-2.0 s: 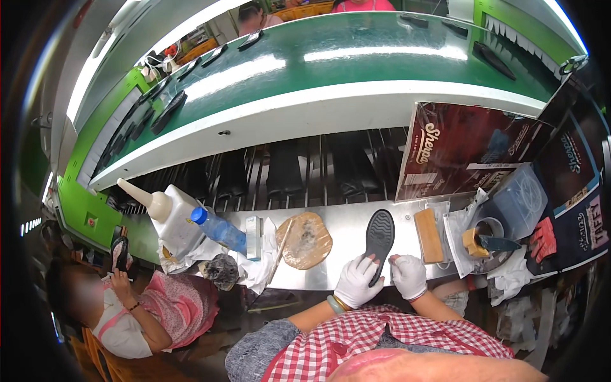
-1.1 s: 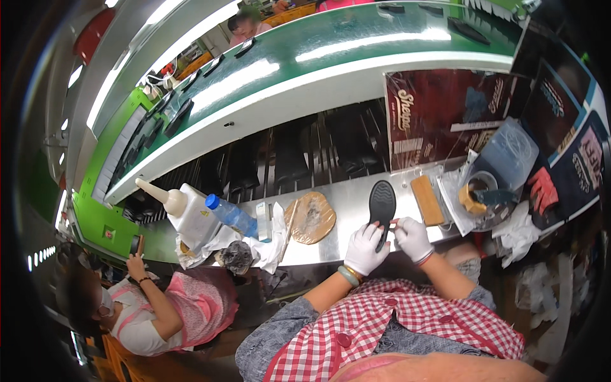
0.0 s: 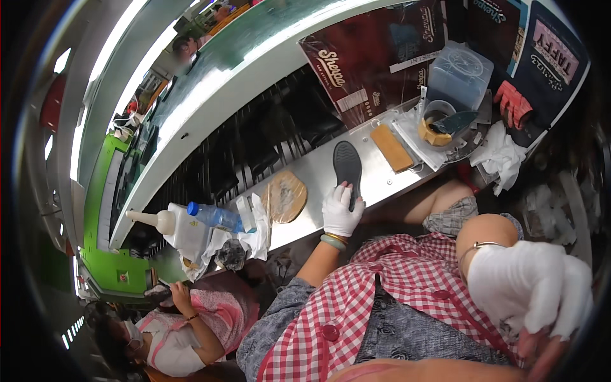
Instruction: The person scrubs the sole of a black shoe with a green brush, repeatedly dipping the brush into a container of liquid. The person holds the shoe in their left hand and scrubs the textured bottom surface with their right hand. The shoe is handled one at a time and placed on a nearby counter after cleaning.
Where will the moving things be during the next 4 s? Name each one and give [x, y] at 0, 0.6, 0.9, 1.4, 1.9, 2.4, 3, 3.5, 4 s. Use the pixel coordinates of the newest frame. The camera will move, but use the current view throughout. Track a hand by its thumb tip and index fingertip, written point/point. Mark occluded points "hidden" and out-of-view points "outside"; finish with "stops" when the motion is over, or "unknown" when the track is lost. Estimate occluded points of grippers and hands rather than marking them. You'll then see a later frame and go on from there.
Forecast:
black rubber shoe sole: [347, 172] [346, 171] [348, 173] [345, 179] [345, 178] [361, 159] [364, 171] [361, 170] [361, 161]
green brush: [454, 122] [454, 122] [454, 122] [450, 116] [450, 116] [450, 120] [450, 125] [383, 148] [376, 159]
left hand: [360, 200]/[352, 187] [358, 201]/[350, 187] [358, 198]/[350, 186] [343, 199]/[329, 181] [335, 193]/[349, 183] [338, 168]/[360, 160] [331, 174]/[364, 170] [325, 176]/[363, 169] [326, 171]/[363, 163]
right hand: [539, 347]/[530, 362] [462, 253]/[472, 236] [483, 138]/[491, 126] [455, 109]/[456, 104] [453, 108]/[454, 104] [457, 111]/[455, 109] [470, 112]/[465, 113] [398, 134]/[390, 135] [386, 147]/[381, 151]

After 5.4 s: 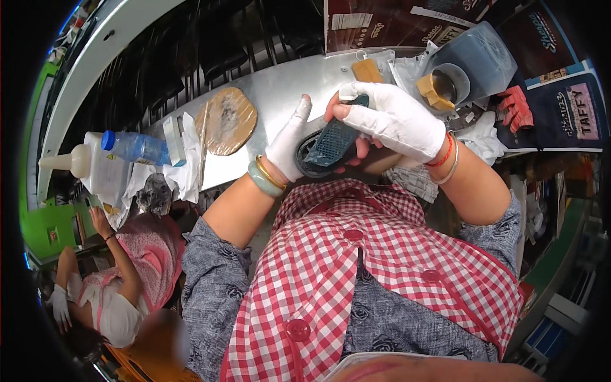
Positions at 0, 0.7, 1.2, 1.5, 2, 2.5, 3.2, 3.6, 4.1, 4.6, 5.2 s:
black rubber shoe sole: [342, 156] [340, 164] [322, 137] [291, 82] [320, 117] [352, 100] [343, 101] [341, 99] [342, 107] [338, 107] [326, 107]
green brush: [337, 136] [322, 150] [362, 118] [431, 75] [459, 83] [460, 90] [425, 106] [367, 113] [375, 91] [367, 103] [346, 134]
left hand: [300, 91]/[352, 107] [304, 93]/[343, 125] [290, 100]/[318, 121] [290, 107]/[292, 80] [287, 123]/[320, 121] [319, 103]/[351, 104] [312, 110]/[346, 108] [309, 116]/[344, 111] [316, 124]/[347, 110] [308, 120]/[342, 111] [287, 114]/[332, 118]
right hand: [337, 112]/[331, 122] [318, 130]/[313, 136] [398, 100]/[386, 103] [468, 76]/[453, 71] [488, 84]/[476, 80] [472, 85]/[467, 82] [459, 103]/[446, 101] [392, 103]/[378, 103] [398, 90]/[388, 86] [388, 93]/[377, 91] [362, 121]/[352, 124]

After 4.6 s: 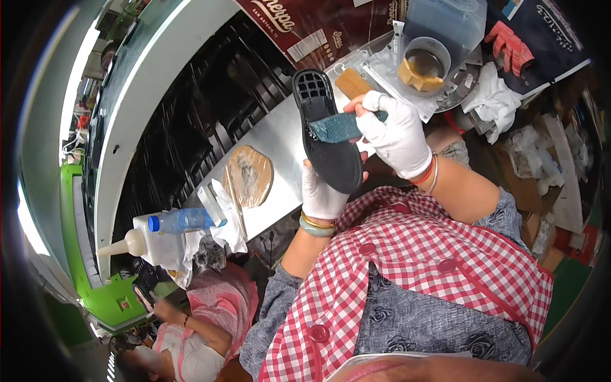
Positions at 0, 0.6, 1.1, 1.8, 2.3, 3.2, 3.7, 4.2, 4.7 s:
black rubber shoe sole: [327, 136] [321, 137] [323, 152] [306, 174] [307, 168] [304, 138] [238, 145] [292, 188] [270, 186]
green brush: [342, 127] [336, 162] [311, 180] [287, 180] [299, 169] [298, 156] [334, 93] [311, 117] [306, 107]
left hand: [303, 161]/[335, 136] [289, 157]/[332, 144] [285, 161]/[320, 153] [278, 151]/[303, 162] [279, 145]/[300, 164] [266, 141]/[298, 136] [290, 158]/[237, 123] [302, 150]/[251, 178] [312, 154]/[231, 148]
right hand: [356, 108]/[347, 111] [346, 145]/[340, 150] [309, 161]/[310, 169] [281, 164]/[284, 171] [292, 156]/[295, 162] [317, 165]/[305, 159] [359, 68]/[346, 72] [326, 93]/[316, 99] [321, 95]/[315, 93]

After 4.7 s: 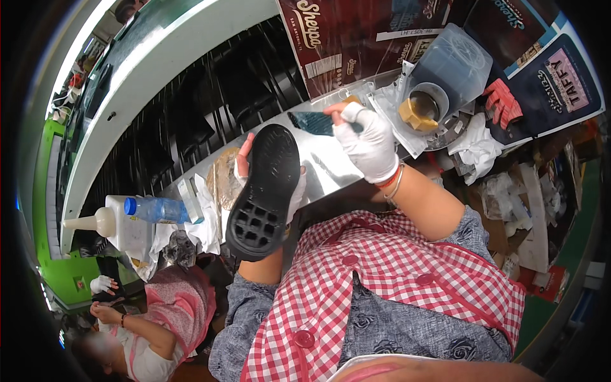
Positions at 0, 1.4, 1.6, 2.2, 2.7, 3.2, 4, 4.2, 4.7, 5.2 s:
black rubber shoe sole: [266, 191] [283, 192] [285, 195] [299, 207] [291, 213] [282, 207] [284, 185] [286, 187] [282, 185] [276, 185]
green brush: [318, 123] [315, 127] [319, 127] [340, 143] [328, 182] [345, 191] [320, 131] [312, 149] [303, 155] [296, 162]
left hand: [311, 168]/[237, 146] [316, 170]/[256, 155] [312, 167]/[257, 157] [297, 190]/[295, 210] [281, 200]/[282, 221] [274, 189]/[272, 205] [256, 187]/[284, 183] [254, 189]/[282, 181] [250, 188]/[277, 179] [249, 185]/[276, 174]
right hand: [334, 116]/[329, 113] [326, 116]/[323, 113] [331, 114]/[328, 113] [363, 122]/[354, 126] [341, 169]/[336, 169] [360, 174]/[357, 177] [335, 119]/[328, 119] [321, 139]/[315, 138] [316, 144]/[308, 142] [310, 153]/[304, 148]

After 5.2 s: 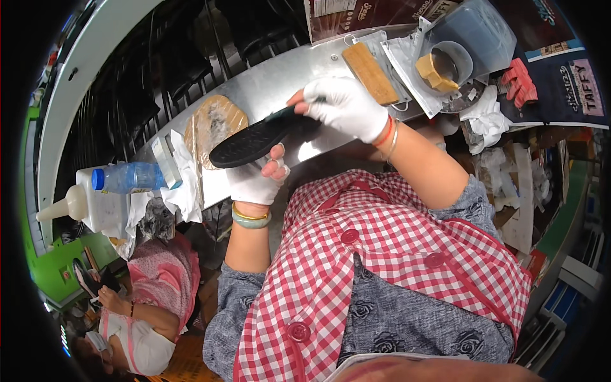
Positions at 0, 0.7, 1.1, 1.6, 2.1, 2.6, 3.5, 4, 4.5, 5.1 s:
black rubber shoe sole: [263, 139] [290, 142] [320, 147] [327, 145] [326, 143] [324, 144] [316, 123] [323, 122] [319, 119] [293, 109]
green brush: [288, 113] [338, 82] [337, 97] [348, 114] [357, 129] [345, 125] [395, 104] [369, 78] [359, 92] [366, 119]
left hand: [230, 140]/[263, 127] [250, 146]/[304, 139] [309, 166]/[325, 143] [325, 166]/[327, 140] [328, 164]/[324, 136] [329, 165]/[323, 138] [327, 176]/[318, 121] [336, 180]/[325, 121] [332, 164]/[316, 117] [283, 136]/[297, 113]
right hand: [306, 102]/[299, 96] [348, 66]/[347, 68] [349, 82]/[346, 85] [358, 100]/[356, 101] [367, 112]/[365, 115] [356, 114]/[354, 114] [422, 96]/[410, 92] [387, 72]/[383, 70] [376, 85]/[375, 83] [379, 107]/[376, 109]

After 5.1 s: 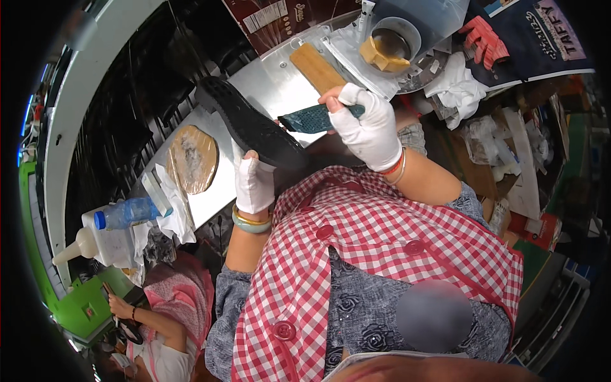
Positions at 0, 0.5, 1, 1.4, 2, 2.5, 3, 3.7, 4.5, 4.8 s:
black rubber shoe sole: [250, 124] [229, 73] hidden hidden hidden hidden hidden hidden hidden hidden
green brush: [313, 118] [387, 80] [362, 94] [321, 101] [314, 100] [321, 101] [339, 95] [354, 75] [391, 33] [409, 43]
black rubber shoe sole: hidden hidden hidden hidden hidden hidden hidden hidden [76, 88] [262, 107]
left hand: [244, 152]/[257, 127] [224, 150]/[253, 60] outside outside [223, 378]/outside unknown
right hand: [322, 104]/[321, 106] [427, 82]/[414, 77] [399, 86]/[386, 85] [358, 84]/[347, 86] [346, 79]/[338, 84] [357, 78]/[345, 82] [374, 75]/[362, 79] [387, 60]/[375, 62] [424, 26]/[417, 27] [420, 32]/[417, 34]

